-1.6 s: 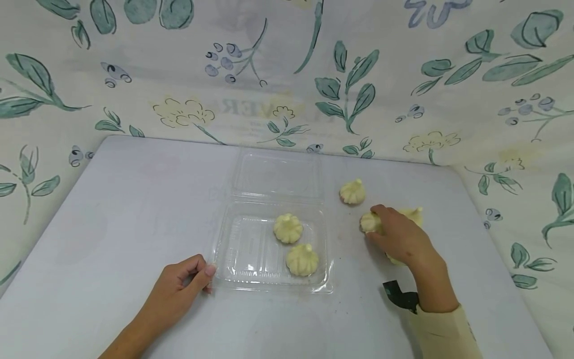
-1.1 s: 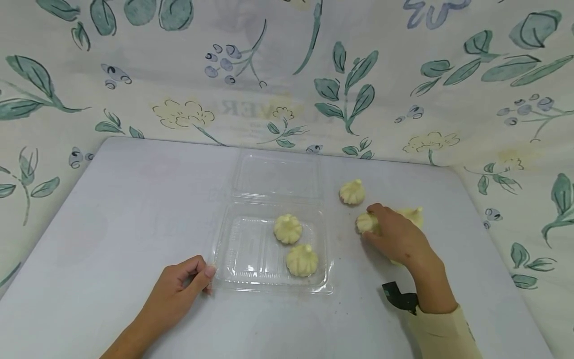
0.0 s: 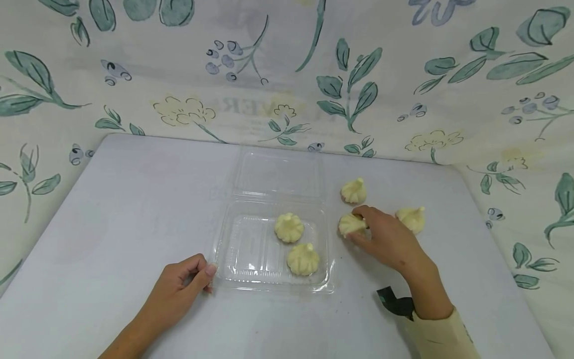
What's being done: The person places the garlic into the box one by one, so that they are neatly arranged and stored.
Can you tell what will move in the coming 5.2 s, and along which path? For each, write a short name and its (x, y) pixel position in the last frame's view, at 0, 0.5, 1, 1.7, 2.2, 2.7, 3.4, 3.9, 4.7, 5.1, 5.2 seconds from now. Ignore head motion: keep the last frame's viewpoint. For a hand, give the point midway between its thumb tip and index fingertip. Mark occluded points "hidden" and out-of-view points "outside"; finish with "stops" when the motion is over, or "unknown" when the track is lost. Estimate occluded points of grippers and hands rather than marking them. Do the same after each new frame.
garlic bulb: (352, 225) (348, 230) (346, 230) (345, 230) (345, 231) (346, 230) (348, 227) (354, 222) (324, 236) (311, 234) (310, 234)
right hand: (346, 225) (341, 227) (338, 226) (337, 226) (337, 226) (336, 225) (340, 222) (344, 217) (317, 234) (303, 236) (300, 238)

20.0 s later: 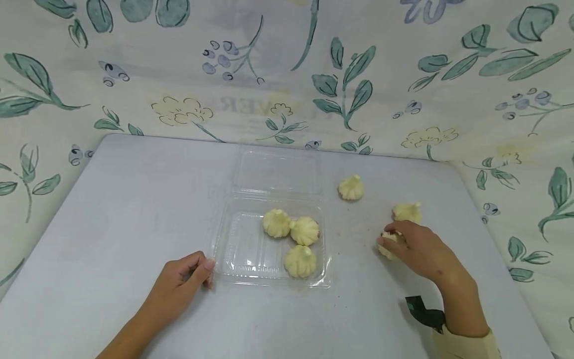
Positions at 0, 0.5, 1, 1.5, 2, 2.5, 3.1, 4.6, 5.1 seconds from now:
garlic bulb: (391, 245) (392, 245) (392, 244) (393, 242) (393, 241) (394, 231) (392, 242) (289, 236) (274, 249)
right hand: (375, 237) (382, 231) (381, 229) (379, 230) (379, 233) (383, 228) (378, 235) (286, 229) (270, 242)

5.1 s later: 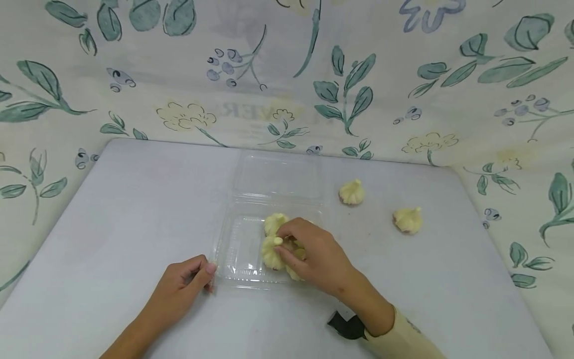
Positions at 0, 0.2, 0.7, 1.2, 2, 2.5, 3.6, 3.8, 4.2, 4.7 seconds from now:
right hand: (271, 245) (269, 252) (267, 258) (270, 255) (287, 233) (286, 230) (321, 208) (331, 200) (353, 183) (367, 178)

